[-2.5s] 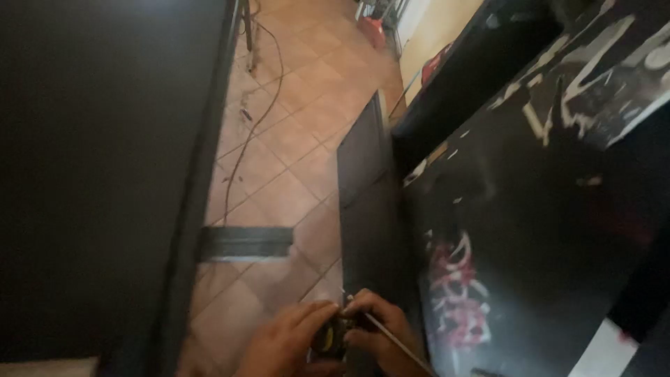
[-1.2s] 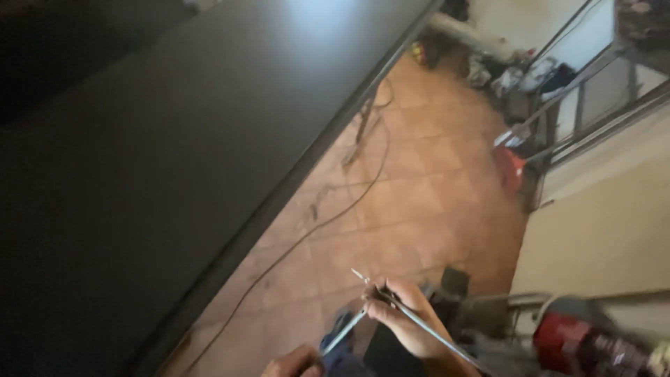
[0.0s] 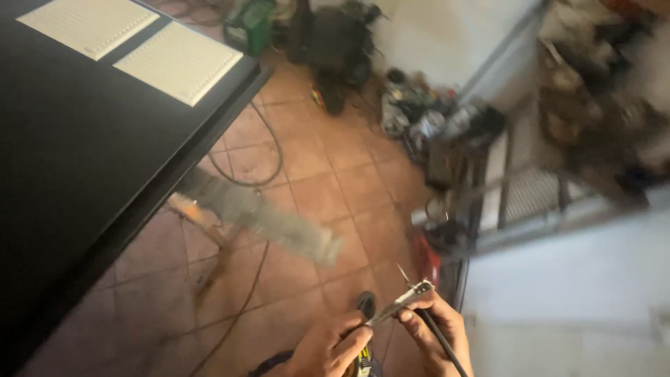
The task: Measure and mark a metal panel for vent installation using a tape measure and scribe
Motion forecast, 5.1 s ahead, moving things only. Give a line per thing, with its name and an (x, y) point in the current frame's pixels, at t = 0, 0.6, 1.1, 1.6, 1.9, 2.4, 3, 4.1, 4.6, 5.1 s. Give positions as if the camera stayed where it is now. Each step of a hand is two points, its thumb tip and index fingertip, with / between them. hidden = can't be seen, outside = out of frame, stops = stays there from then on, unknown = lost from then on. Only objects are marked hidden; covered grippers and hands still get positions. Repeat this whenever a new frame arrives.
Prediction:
yellow and black tape measure: (361, 358) (444, 210) (413, 132) (381, 70) (328, 69) (265, 60) (268, 71) (262, 77) stops
long pointed metal scribe: (440, 335) (505, 163) (479, 41) outside outside outside outside outside stops
left hand: (366, 332)/(364, 347) (443, 192)/(445, 196) (405, 119)/(405, 121) (362, 57)/(366, 66) (312, 57)/(314, 65) (250, 49)/(251, 59) (248, 61)/(252, 71) (250, 65)/(256, 73) stops
right hand: (401, 316)/(405, 318) (469, 150)/(466, 158) (441, 32)/(436, 44) outside outside outside outside (228, 2)/(226, 10) stops

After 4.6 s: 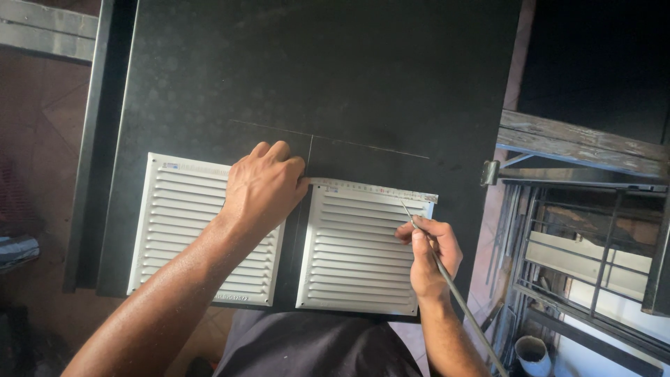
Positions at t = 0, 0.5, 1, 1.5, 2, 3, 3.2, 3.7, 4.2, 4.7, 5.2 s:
yellow and black tape measure: (274, 184) (274, 183) (274, 182) (282, 190) (330, 271) (657, 348) outside outside outside outside outside
long pointed metal scribe: (455, 291) (456, 291) (456, 290) (465, 299) (550, 369) outside outside outside outside outside outside
left hand: (301, 185)/(291, 183) (300, 183)/(292, 183) (303, 183)/(293, 184) (310, 188)/(302, 187) (364, 266)/(347, 266) outside/(662, 336) outside outside outside outside outside
right hand: (416, 230)/(411, 222) (416, 228)/(411, 221) (417, 229)/(411, 221) (428, 237)/(419, 231) (521, 315)/(513, 303) outside outside outside outside outside outside

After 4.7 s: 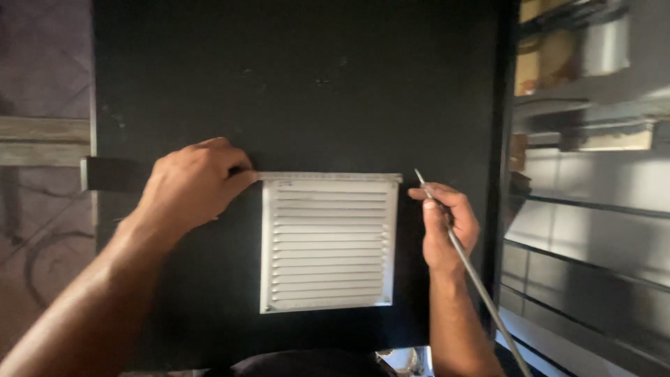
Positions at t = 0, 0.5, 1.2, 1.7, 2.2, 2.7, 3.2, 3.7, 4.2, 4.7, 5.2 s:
yellow and black tape measure: (216, 193) (222, 186) (219, 182) (218, 181) (173, 233) outside outside outside outside outside outside
long pointed metal scribe: (474, 276) (455, 251) (456, 256) (456, 255) (462, 261) outside outside outside outside outside outside
left hand: (252, 176)/(244, 177) (248, 176)/(238, 176) (248, 177)/(235, 178) (244, 173)/(234, 179) (205, 212)/(205, 208) outside outside outside outside outside outside
right hand: (429, 198)/(427, 192) (412, 190)/(411, 184) (414, 185)/(414, 178) (416, 184)/(415, 176) (422, 195)/(419, 186) (112, 353)/(124, 320) outside outside outside outside outside

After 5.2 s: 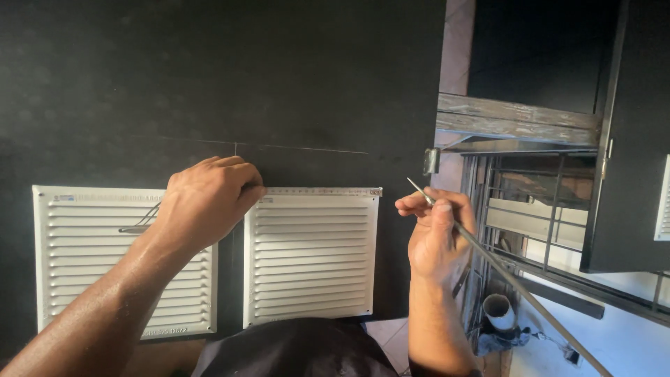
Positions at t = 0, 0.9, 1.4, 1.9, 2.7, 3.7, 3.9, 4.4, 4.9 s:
long pointed metal scribe: (507, 276) (501, 253) (482, 229) (476, 218) (471, 219) (440, 180) (454, 171) (442, 174) (435, 176)
left hand: (258, 191)/(253, 192) (256, 201)/(246, 208) (261, 197)/(250, 207) (261, 191)/(250, 198) (260, 194)/(248, 195) (257, 193)/(247, 201) stops
right hand: (448, 202)/(429, 193) (434, 184)/(418, 184) (394, 175)/(379, 183) (388, 168)/(375, 178) (379, 181)/(369, 196) (329, 177)/(329, 195) (368, 164)/(364, 179) (347, 174)/(341, 189) (329, 175)/(330, 192)

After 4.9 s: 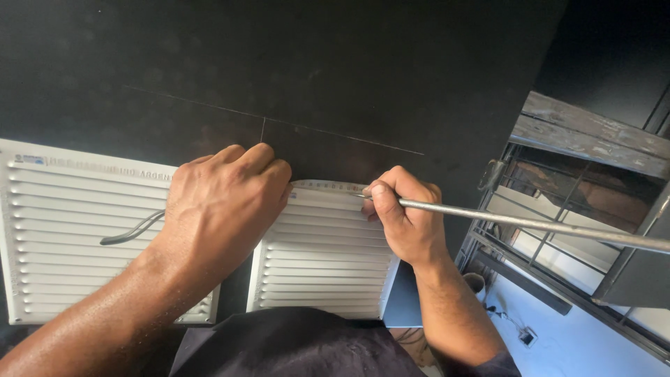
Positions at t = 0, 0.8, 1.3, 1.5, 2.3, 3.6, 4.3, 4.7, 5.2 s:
long pointed metal scribe: (515, 221) (509, 226) (508, 225) (508, 226) (508, 235) (507, 240) stops
left hand: (275, 177)/(267, 195) (272, 176)/(264, 197) (267, 180)/(266, 196) (268, 179)/(267, 196) (264, 172)/(263, 194) (269, 171)/(264, 192) (265, 177)/(265, 192) (250, 181)/(264, 191) (247, 180)/(263, 192)

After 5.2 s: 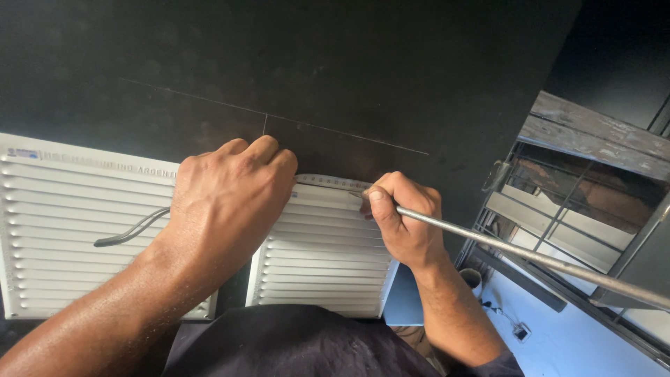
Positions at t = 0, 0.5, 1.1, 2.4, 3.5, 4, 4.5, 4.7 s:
yellow and black tape measure: (256, 186) (256, 186) (255, 185) (209, 278) outside (247, 371) (229, 357) (228, 370)
long pointed metal scribe: (513, 248) (512, 256) (513, 249) outside outside outside outside outside
smaller white louvered vent grille: (326, 251) (326, 251) (326, 251) (326, 251) (326, 251) (333, 260) (343, 261) (343, 261)
left hand: (251, 179)/(266, 192) (252, 178)/(266, 191) (253, 178)/(266, 190) (269, 255)/(242, 254) (294, 368)/(284, 355) (283, 349)/(275, 342) (268, 341)/(260, 331) (266, 350)/(261, 334)
right hand: (375, 189)/(373, 202) (374, 190)/(373, 202) (374, 190)/(372, 203) (497, 318)/(480, 324) (415, 368)/(404, 355) (402, 368)/(398, 354) (423, 346)/(414, 338) (425, 346)/(412, 341)

